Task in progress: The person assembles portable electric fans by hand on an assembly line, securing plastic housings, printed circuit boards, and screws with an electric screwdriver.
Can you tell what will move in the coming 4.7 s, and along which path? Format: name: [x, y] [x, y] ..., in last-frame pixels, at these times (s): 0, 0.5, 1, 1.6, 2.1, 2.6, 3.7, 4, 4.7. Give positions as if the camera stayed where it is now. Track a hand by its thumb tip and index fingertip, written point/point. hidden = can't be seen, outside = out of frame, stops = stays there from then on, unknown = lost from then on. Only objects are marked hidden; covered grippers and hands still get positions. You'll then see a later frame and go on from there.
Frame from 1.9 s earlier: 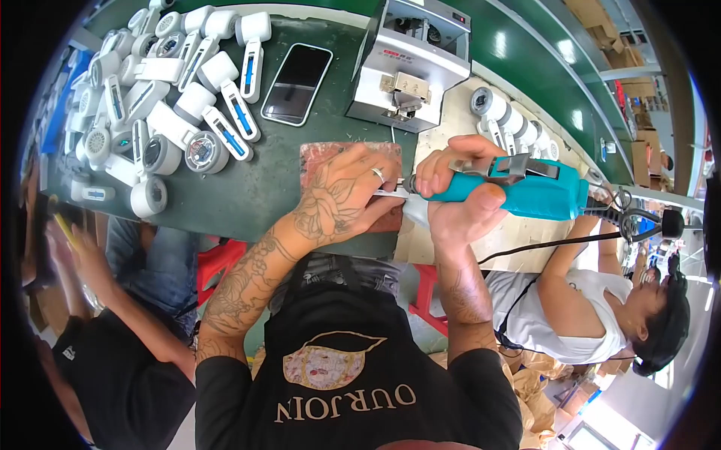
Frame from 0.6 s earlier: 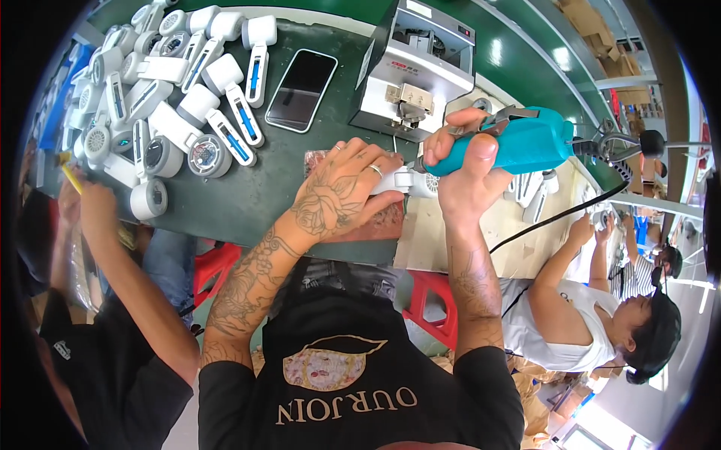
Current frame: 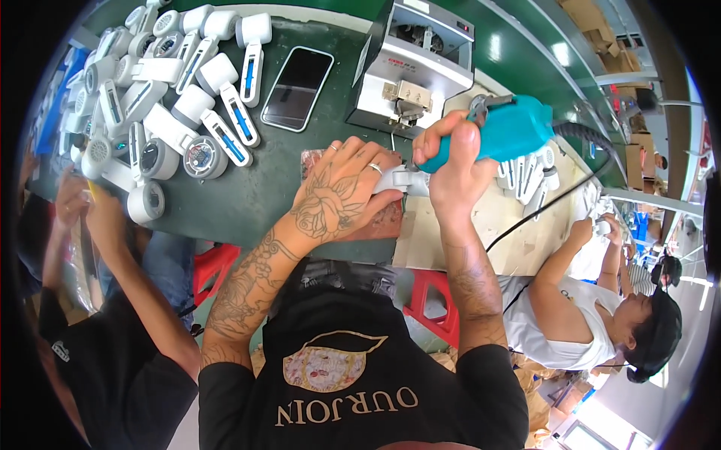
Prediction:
teal electric screwdriver: [493, 135] [487, 93] [496, 103] [509, 178] [496, 169] [531, 270] [493, 228] [527, 236] [482, 87]
white handheld fan: [397, 180] [394, 184] [394, 181] [395, 178] [393, 177] [209, 96] hidden hidden hidden
white handheld fan: [497, 157] [497, 157] [497, 157] [497, 157] [497, 157] [497, 157] [456, 189] [417, 194] [388, 189]
left hand: [395, 195]/[393, 162] [387, 185]/[394, 163] [384, 185]/[397, 162] [391, 187]/[394, 163] [390, 182]/[391, 159] [201, 133]/[192, 114] [413, 195]/[425, 167] [390, 197]/[399, 175] [392, 199]/[394, 163]
right hand: [469, 127]/[445, 128] [450, 73]/[436, 77] [467, 83]/[444, 78] [494, 173]/[460, 146] [470, 161]/[451, 155] [552, 288]/[521, 240] [457, 231]/[469, 204] [533, 253]/[491, 196] [457, 77]/[439, 76]

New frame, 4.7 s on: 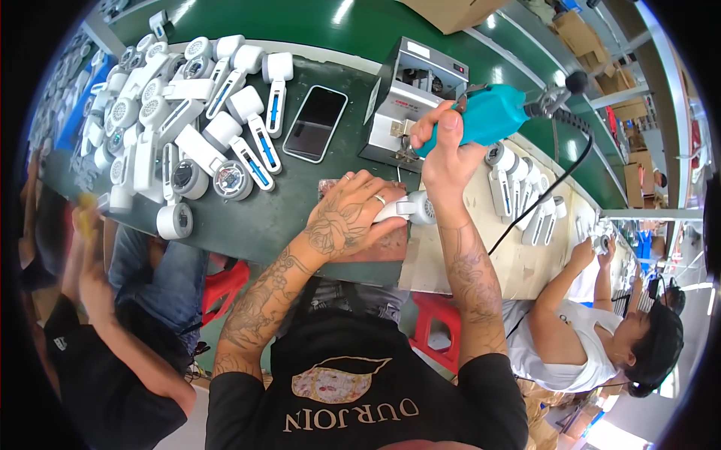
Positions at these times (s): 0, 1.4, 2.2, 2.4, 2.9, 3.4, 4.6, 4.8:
teal electric screwdriver: [475, 119] [480, 125] [488, 199] [487, 194] [529, 279] [528, 295] [500, 218] [499, 213]
white handheld fan: [397, 209] [400, 207] [403, 205] [399, 203] [302, 141] [253, 70] stops
white handheld fan: [499, 177] [499, 177] [499, 177] [499, 177] [499, 177] [509, 177] [405, 228] [405, 227]
left hand: [400, 221]/[402, 189] [395, 215]/[401, 192] [396, 215]/[402, 190] [395, 212]/[401, 186] [297, 170]/[286, 144] [507, 211]/[509, 186] [404, 230]/[409, 209] [401, 229]/[405, 209]
right hand: [454, 112]/[440, 111] [451, 112]/[440, 111] [463, 194]/[444, 183] [456, 194]/[443, 186] [546, 294]/[512, 252] [522, 309]/[503, 267] [497, 234]/[463, 182] [493, 228]/[461, 179]

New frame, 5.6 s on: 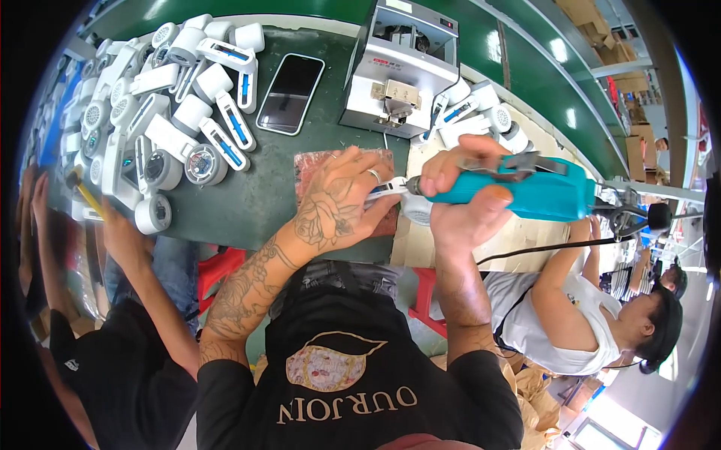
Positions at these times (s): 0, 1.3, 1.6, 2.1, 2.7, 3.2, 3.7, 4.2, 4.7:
teal electric screwdriver: [513, 188] [473, 80] [493, 123] [478, 132] [485, 87] [496, 145] [478, 158] [520, 195] [536, 231]
white handheld fan: [397, 193] [389, 173] [389, 174] [387, 175] [389, 173] [391, 170] [389, 174] [401, 204] [103, 97]
left hand: [392, 201]/[387, 180] [383, 188]/[388, 156] [382, 187]/[386, 156] [382, 188]/[385, 157] [378, 181]/[381, 158] [375, 178]/[385, 156] [379, 180]/[387, 157] [374, 210]/[381, 192] [133, 99]/[114, 88]
right hand: [506, 203]/[460, 136] [436, 63]/[422, 68] [462, 104]/[441, 96] [443, 121]/[426, 123] [451, 66]/[435, 63] [471, 132]/[444, 119] [447, 156]/[433, 146] [534, 196]/[497, 159] [535, 233]/[516, 194]

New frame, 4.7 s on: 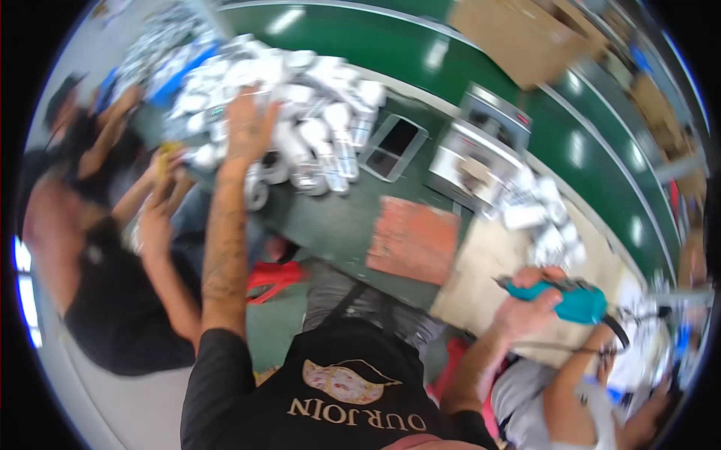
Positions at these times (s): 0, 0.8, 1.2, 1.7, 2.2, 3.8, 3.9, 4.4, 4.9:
teal electric screwdriver: [558, 298] [544, 331] [545, 330] [552, 280] [519, 153] [519, 163] [528, 185] [517, 230] [562, 248]
white handheld fan: [248, 84] [262, 89] [262, 89] [262, 89] [262, 89] [262, 89] [262, 89] [262, 89] hidden
white handheld fan: [509, 189] [511, 179] [515, 216] [455, 247] [448, 236] [448, 232] [449, 229] [448, 232] [453, 243]
left hand: [272, 99]/[258, 83] [517, 189]/[515, 183] [519, 245]/[535, 229] [443, 246]/[450, 230] [442, 247]/[452, 219] [441, 234]/[450, 217] [440, 232]/[447, 216] [438, 241]/[451, 222] [441, 251]/[449, 232]
right hand: [555, 297]/[547, 265] [529, 339]/[534, 302] [531, 324]/[531, 305] [558, 293]/[533, 244] [500, 142]/[491, 145] [500, 149]/[491, 151] [511, 169]/[496, 166] [501, 222]/[488, 211] [583, 249]/[556, 219]

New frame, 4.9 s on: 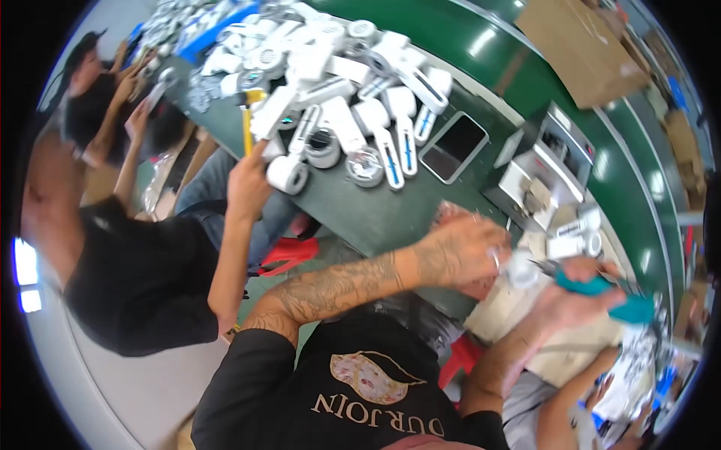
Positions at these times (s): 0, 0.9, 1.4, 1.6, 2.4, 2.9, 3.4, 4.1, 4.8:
teal electric screwdriver: [603, 292] [593, 273] [585, 267] [583, 270] [578, 271] [579, 266] [574, 256] [567, 251] [570, 273]
left hand: [490, 268]/[502, 251] [412, 173]/[408, 136] [410, 219]/[408, 211] [410, 220]/[405, 219] [410, 222]/[404, 222] [411, 218]/[405, 219] [409, 216]/[402, 217] [408, 215]/[399, 216] [419, 223]/[411, 226]
right hand: [620, 298]/[604, 263] [593, 261]/[591, 241] [583, 250]/[579, 233] [580, 255]/[578, 237] [571, 255]/[574, 239] [572, 250]/[574, 236] [564, 240]/[568, 226] [559, 236]/[561, 220] [561, 262]/[570, 238]

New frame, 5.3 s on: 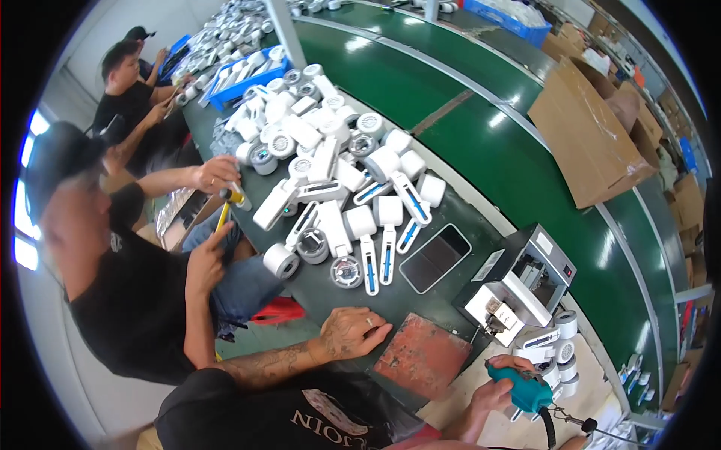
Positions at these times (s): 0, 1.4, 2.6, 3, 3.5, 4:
teal electric screwdriver: [520, 386] [519, 421] [536, 437] [557, 354] [546, 337] [549, 334]
white handheld fan: [551, 332] [551, 332] [466, 366] [461, 364] stops
left hand: [386, 327]/[380, 326] [483, 388]/[497, 384] [453, 369]/[463, 356] [453, 369]/[467, 355] [453, 370]/[469, 349] [453, 370]/[467, 348]
right hand: [501, 389]/[514, 360] [507, 404]/[527, 395] [531, 443]/[529, 399] [544, 345]/[543, 316] [530, 323]/[521, 316] [533, 318]/[527, 312]

